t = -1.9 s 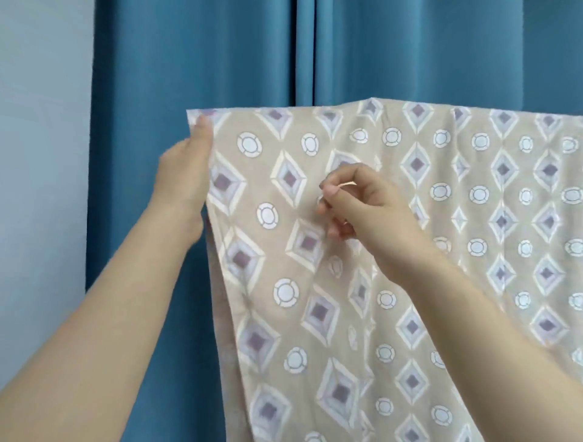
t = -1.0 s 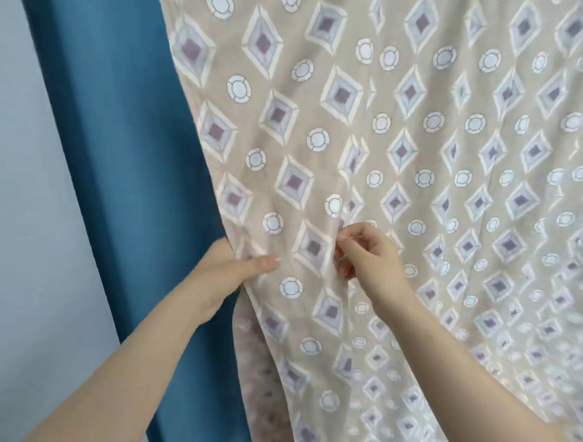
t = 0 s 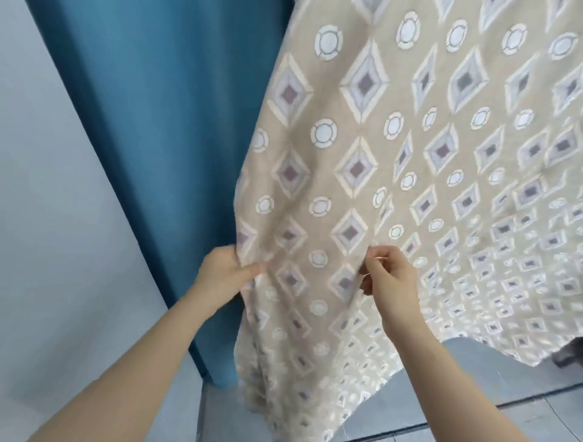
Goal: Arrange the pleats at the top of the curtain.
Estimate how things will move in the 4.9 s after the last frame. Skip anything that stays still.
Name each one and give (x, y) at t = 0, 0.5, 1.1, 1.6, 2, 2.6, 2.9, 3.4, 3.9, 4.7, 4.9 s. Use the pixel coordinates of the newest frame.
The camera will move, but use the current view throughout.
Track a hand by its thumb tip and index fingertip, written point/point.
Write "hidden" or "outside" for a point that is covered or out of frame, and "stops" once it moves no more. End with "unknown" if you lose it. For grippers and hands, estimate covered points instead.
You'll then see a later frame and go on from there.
beige diamond-patterned curtain cloth: (410, 173) (391, 191) (475, 95) outside outside outside outside outside outside outside outside
left hand: (270, 258)/(268, 254) (248, 264)/(247, 266) (279, 37)/(297, 42) outside outside outside outside outside outside outside outside
right hand: (367, 257)/(364, 257) (359, 279)/(354, 276) (394, 145)/(389, 140) outside outside outside outside outside outside outside outside

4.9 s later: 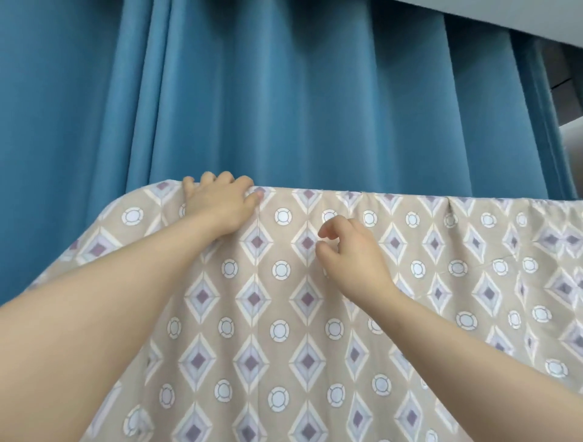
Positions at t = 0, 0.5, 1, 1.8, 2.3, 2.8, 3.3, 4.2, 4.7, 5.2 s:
beige diamond-patterned curtain cloth: (319, 324) (274, 298) (270, 284) (291, 289) (318, 282) (308, 284) (350, 277) (325, 276) (284, 280) (290, 279)
left hand: (260, 185)/(249, 184) (223, 172)/(238, 176) (207, 174)/(206, 192) (271, 181)/(266, 187) (284, 178)/(275, 193) (285, 176)/(281, 191) (351, 171)/(344, 189) (204, 181)/(216, 175) (207, 179)/(217, 187) (194, 180)/(194, 195)
right hand: (321, 240)/(315, 233) (271, 177)/(274, 200) (276, 179)/(281, 199) (317, 187)/(312, 191) (354, 185)/(359, 205) (389, 183)/(389, 208) (389, 172)/(384, 187) (326, 185)/(309, 185) (293, 181)/(286, 189) (281, 188)/(282, 193)

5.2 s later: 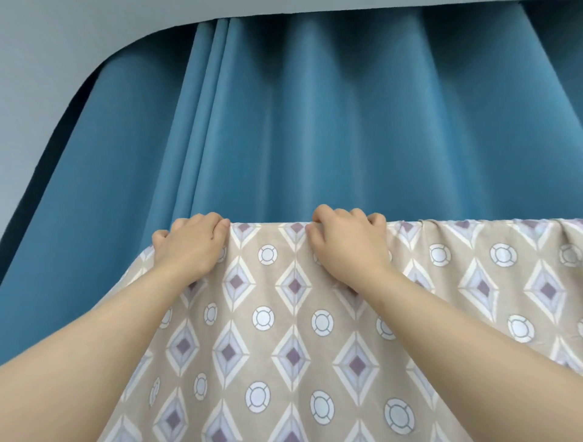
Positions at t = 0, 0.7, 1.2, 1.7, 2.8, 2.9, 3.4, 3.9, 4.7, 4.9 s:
beige diamond-patterned curtain cloth: (332, 333) (323, 335) (420, 341) (500, 338) (467, 331) (474, 332) (473, 328) (484, 332) (571, 330) outside
left hand: (219, 214)/(222, 230) (252, 213)/(253, 213) (373, 206)/(365, 232) (450, 207)/(433, 230) (366, 211)/(365, 219) (373, 211)/(372, 219) (361, 207)/(359, 221) (418, 210)/(412, 235) (529, 204)/(512, 226) (533, 199)/(523, 221)
right hand: (315, 215)/(319, 221) (312, 214)/(315, 223) (473, 211)/(461, 224) (532, 205)/(520, 227) (535, 217)/(518, 224) (545, 212)/(534, 219) (554, 216)/(549, 215) (568, 211)/(549, 220) outside outside

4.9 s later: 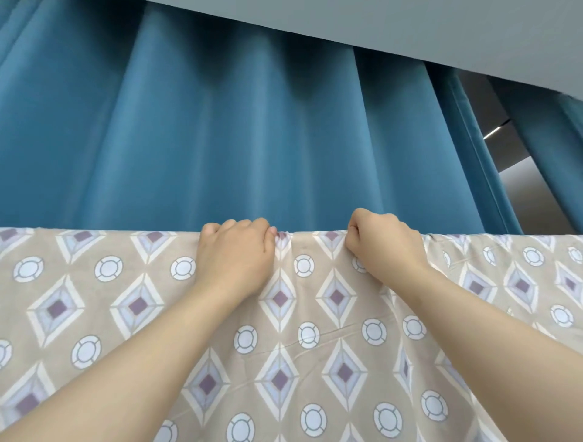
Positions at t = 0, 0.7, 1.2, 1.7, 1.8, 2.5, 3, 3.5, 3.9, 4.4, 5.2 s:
beige diamond-patterned curtain cloth: (296, 337) (291, 328) (302, 319) (354, 323) (368, 318) (399, 314) (383, 308) (384, 305) (382, 299) (430, 311) (405, 336)
left hand: (265, 215)/(264, 236) (260, 213)/(263, 227) (273, 211)/(276, 226) (310, 212)/(311, 229) (312, 215)/(314, 235) (350, 212)/(346, 224) (348, 211)/(346, 224) (372, 215)/(371, 236) (384, 199)/(391, 213) (407, 208)/(407, 217) (356, 213)/(356, 240)
right hand: (367, 228)/(361, 229) (364, 227)/(364, 227) (378, 221)/(372, 237) (407, 219)/(396, 228) (410, 222)/(400, 228) (441, 231)/(438, 235) (447, 226)/(444, 228) (449, 221)/(440, 231) (448, 222)/(440, 229) (487, 220)/(478, 221) (418, 214)/(408, 228)

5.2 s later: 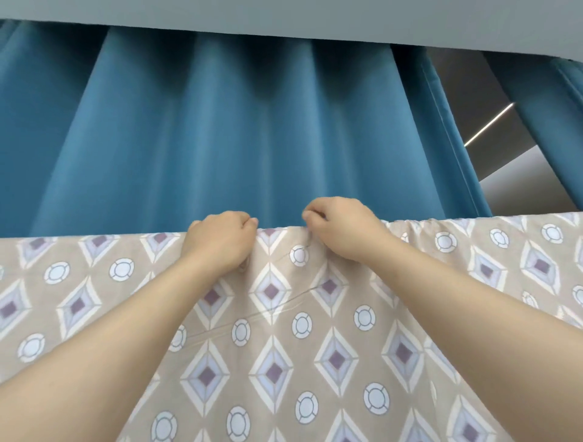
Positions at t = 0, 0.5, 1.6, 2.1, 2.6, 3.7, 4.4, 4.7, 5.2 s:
beige diamond-patterned curtain cloth: (291, 335) (266, 334) (255, 340) (287, 338) (302, 339) (354, 341) (394, 339) (415, 340) (436, 339)
left hand: (248, 211)/(243, 239) (224, 215)/(224, 232) (217, 220)/(230, 230) (272, 215)/(266, 239) (272, 209)/(268, 237) (322, 212)/(319, 234) (363, 208)/(363, 233) (364, 206)/(363, 236) (390, 208)/(381, 238)
right hand: (310, 208)/(308, 223) (289, 216)/(295, 229) (298, 219)/(301, 222) (328, 217)/(328, 232) (347, 217)/(347, 217) (387, 217)/(379, 219) (431, 213)/(415, 221) (463, 213)/(442, 215) (491, 208)/(476, 216)

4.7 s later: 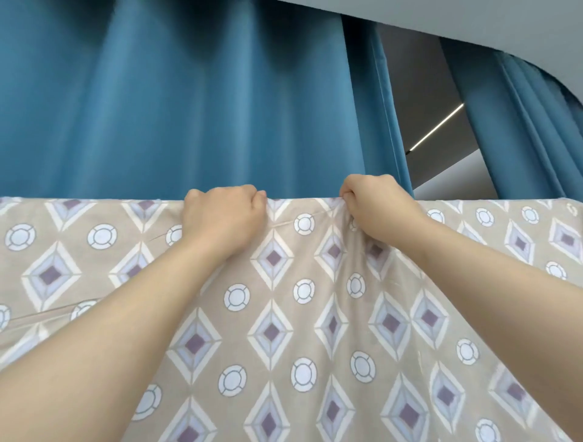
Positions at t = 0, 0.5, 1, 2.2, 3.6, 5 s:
beige diamond-patterned curtain cloth: (291, 321) (314, 320) (336, 312) (333, 309) (471, 313) (502, 297)
left hand: (251, 178)/(246, 210) (280, 182)/(269, 215) (332, 164)/(326, 189) (320, 182)/(304, 197) (475, 184)/(455, 197) (506, 182)/(484, 202)
right hand: (358, 193)/(342, 195) (386, 189)/(376, 197) (429, 176)/(413, 182) (397, 182)/(414, 209) (522, 181)/(506, 193) outside/(569, 200)

